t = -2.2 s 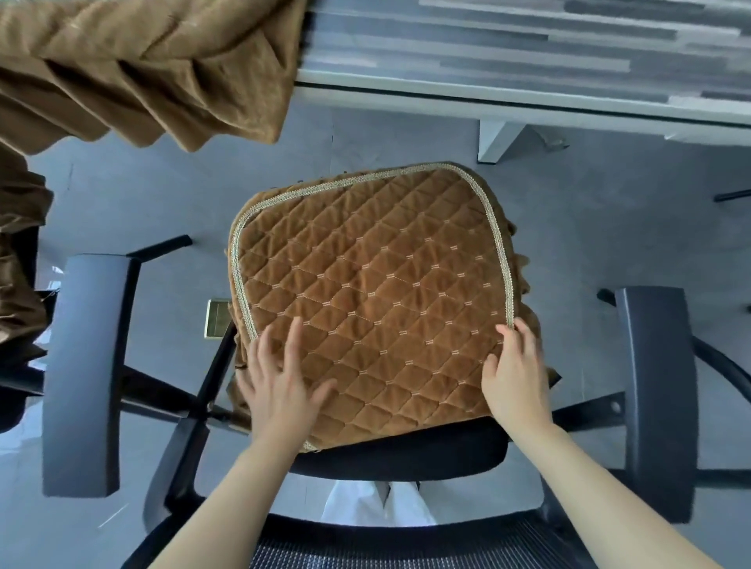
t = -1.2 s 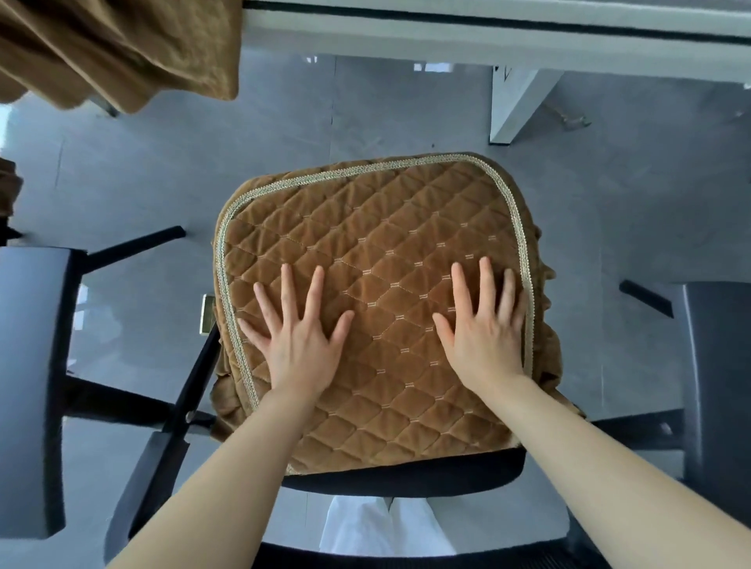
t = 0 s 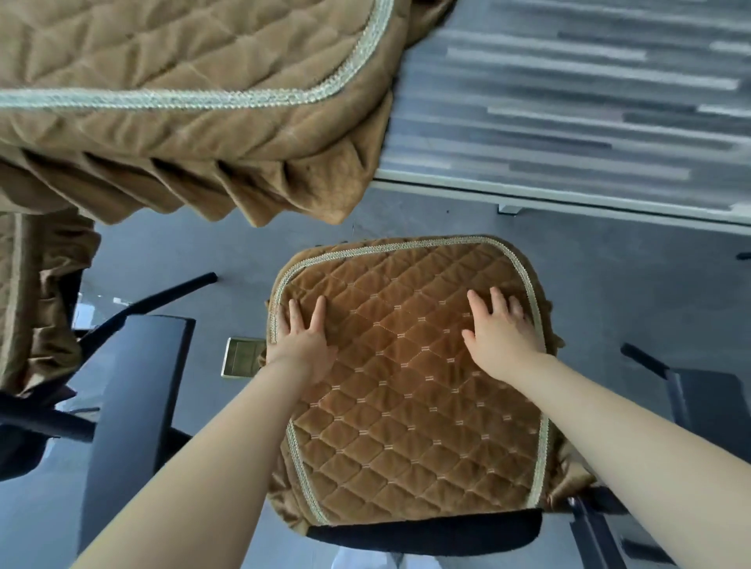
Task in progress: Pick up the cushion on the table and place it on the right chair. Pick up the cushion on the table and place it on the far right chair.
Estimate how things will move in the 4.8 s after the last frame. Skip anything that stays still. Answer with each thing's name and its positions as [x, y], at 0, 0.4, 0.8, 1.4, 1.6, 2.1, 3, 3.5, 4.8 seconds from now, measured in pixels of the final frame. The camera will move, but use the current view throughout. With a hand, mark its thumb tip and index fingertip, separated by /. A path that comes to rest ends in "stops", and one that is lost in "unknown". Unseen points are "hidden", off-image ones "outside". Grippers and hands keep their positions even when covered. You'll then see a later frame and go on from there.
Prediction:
tan quilted ruffled cushion: [194, 76] [194, 76] [217, 40] [237, 55] [257, 72] [338, 176] outside outside outside
left hand: [334, 343]/[320, 294] [311, 422]/[307, 379] outside outside outside outside unknown
right hand: [464, 325]/[477, 286] [408, 353]/[421, 308] [310, 55]/[341, 65] [317, 36]/[362, 42] [355, 20]/[397, 5] [706, 223]/outside unknown

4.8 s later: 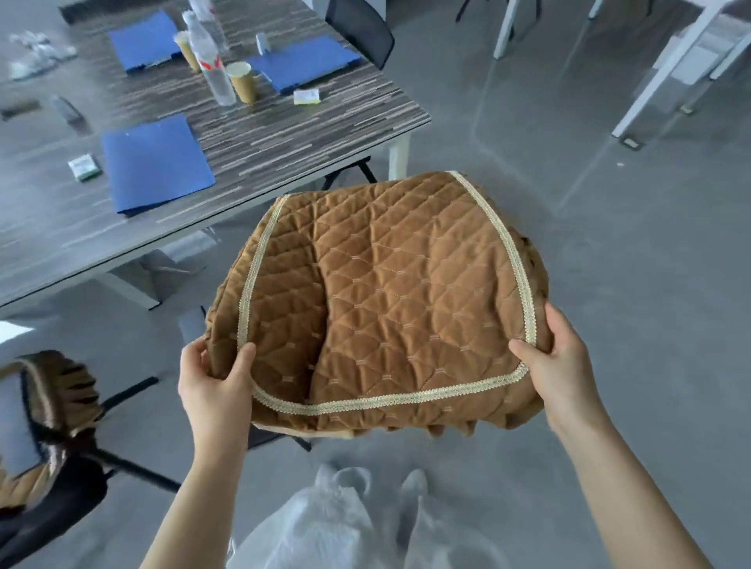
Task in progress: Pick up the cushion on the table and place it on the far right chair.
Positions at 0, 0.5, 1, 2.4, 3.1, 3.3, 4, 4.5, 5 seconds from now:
tan quilted ruffled cushion: [381, 305] [289, 262] [275, 201] [256, 197] [288, 249] [291, 271] [294, 301] stops
left hand: [248, 341]/[225, 335] [181, 335]/[149, 348] [226, 330]/[208, 317] [155, 218]/[150, 230] [229, 313]/[221, 313] [255, 320]/[249, 316] [260, 354]/[246, 347] [276, 360]/[277, 364] [271, 360]/[260, 362]
right hand: [512, 344]/[523, 298] [392, 242]/[387, 194] [324, 191]/[299, 157] [358, 208]/[358, 179] [354, 233]/[357, 228] [353, 249]/[352, 252] [360, 266]/[363, 256] [358, 280]/[366, 275] [366, 291]/[366, 275]

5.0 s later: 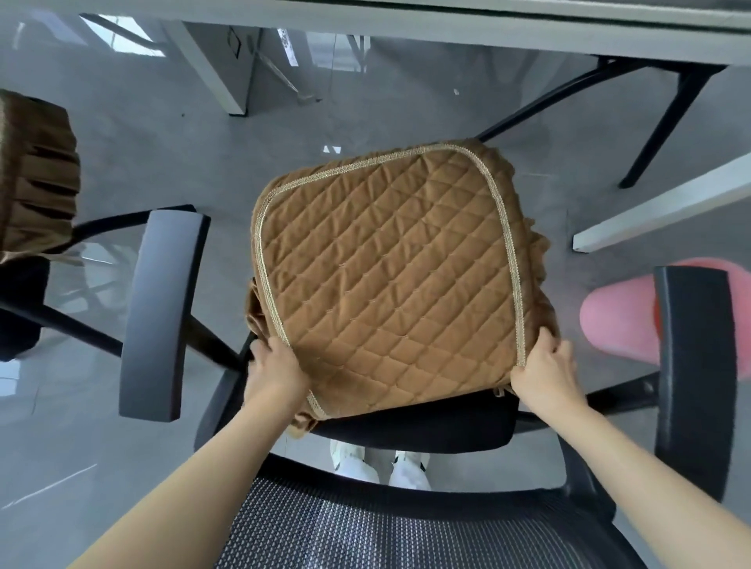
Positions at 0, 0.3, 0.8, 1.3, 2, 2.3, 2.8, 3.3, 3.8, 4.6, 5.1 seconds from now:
tan quilted ruffled cushion: [393, 282] [393, 282] [396, 280] [393, 288] [392, 282] [395, 299] [400, 341] [402, 340] [405, 318] [400, 332] [400, 333]
left hand: [289, 367]/[275, 349] [362, 302]/[345, 265] [350, 253]/[325, 220] [354, 246]/[324, 208] [316, 302]/[261, 286] [315, 316]/[262, 289] [308, 351]/[270, 302] [298, 257]/[279, 274] [292, 231]/[278, 235] [289, 260]/[284, 288] [297, 318]/[282, 296]
right hand: [524, 368]/[546, 332] [464, 303]/[474, 260] [450, 278]/[473, 240] [434, 224]/[455, 196] [487, 281]/[538, 263] [497, 317]/[544, 300] [517, 369]/[542, 367] [520, 244]/[541, 264] [533, 228]/[544, 227] [522, 284]/[542, 289] [499, 335]/[531, 312]

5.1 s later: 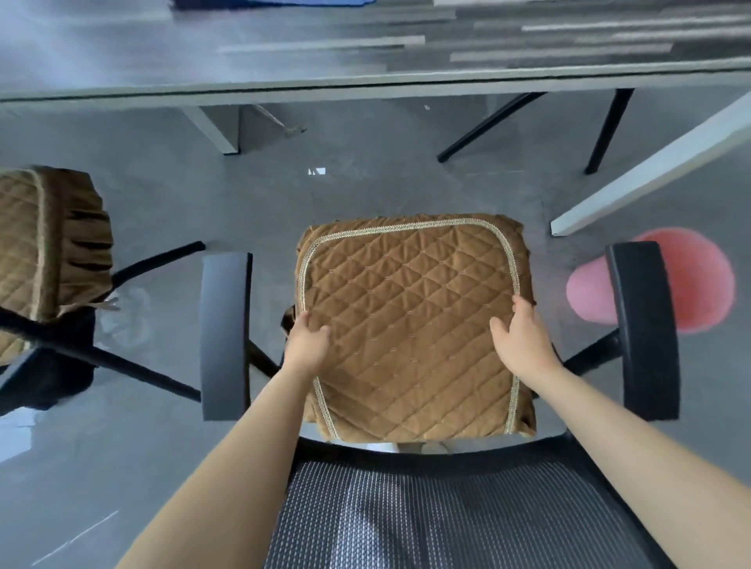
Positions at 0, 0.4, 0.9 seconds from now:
tan quilted ruffled cushion: [413, 328] [417, 352] [417, 352]
left hand: [326, 328]/[308, 311] [301, 496]/[297, 457] outside
right hand: [495, 318]/[518, 295] [473, 488]/[472, 419] outside

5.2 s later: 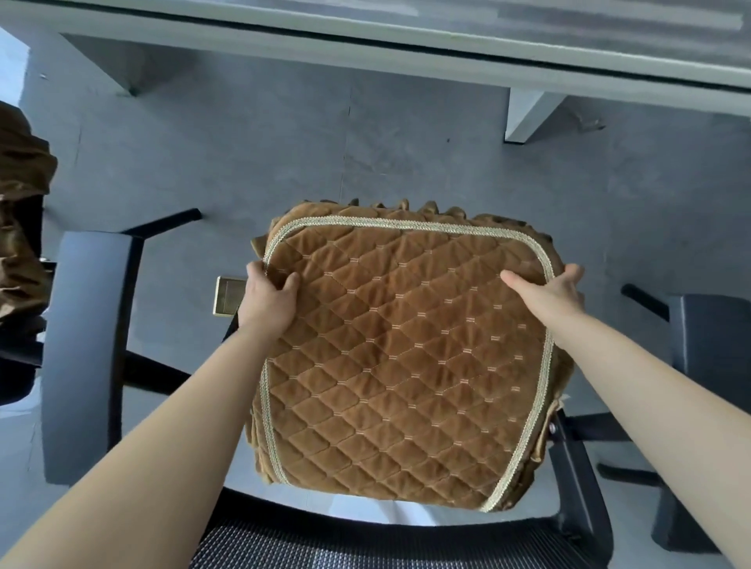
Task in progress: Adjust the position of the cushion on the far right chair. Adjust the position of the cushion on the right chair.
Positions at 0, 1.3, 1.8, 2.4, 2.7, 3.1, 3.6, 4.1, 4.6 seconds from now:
brown quilted ruffled cushion: [405, 358] [404, 332] [418, 292] stops
brown quilted ruffled cushion: [21, 217] [21, 217] [21, 217] [21, 217] [21, 217] [21, 217] [21, 217] [21, 217] [12, 248]
left hand: [294, 270]/[263, 266] [280, 420]/[259, 378] outside unknown
right hand: [505, 272]/[558, 270] [514, 381]/[545, 343] outside unknown

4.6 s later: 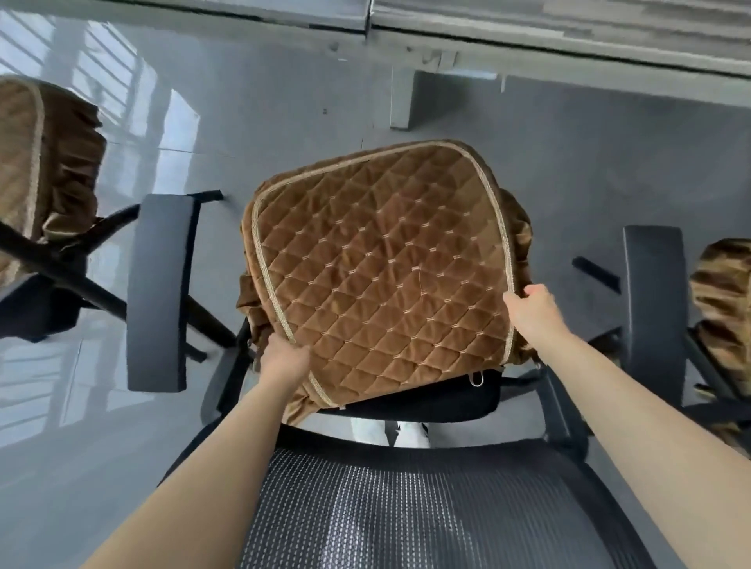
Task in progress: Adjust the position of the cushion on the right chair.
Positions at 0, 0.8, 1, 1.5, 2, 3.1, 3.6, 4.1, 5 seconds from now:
brown quilted ruffled cushion: [385, 272] [388, 290] [394, 307] [392, 310] [394, 313] [393, 314] [394, 316] stops
left hand: [309, 341]/[285, 339] [298, 349]/[251, 322] [297, 358]/[255, 325] [301, 300]/[276, 270] [307, 227]/[267, 229] [305, 252]/[268, 249] [300, 271]/[270, 272] [290, 405]/[286, 384] outside
right hand: [511, 291]/[526, 289] [482, 334]/[528, 320] [484, 368]/[526, 355] [499, 271]/[524, 258] [497, 219]/[525, 225] [492, 238]/[517, 246] [499, 260]/[524, 243] [440, 367]/[455, 326] unknown

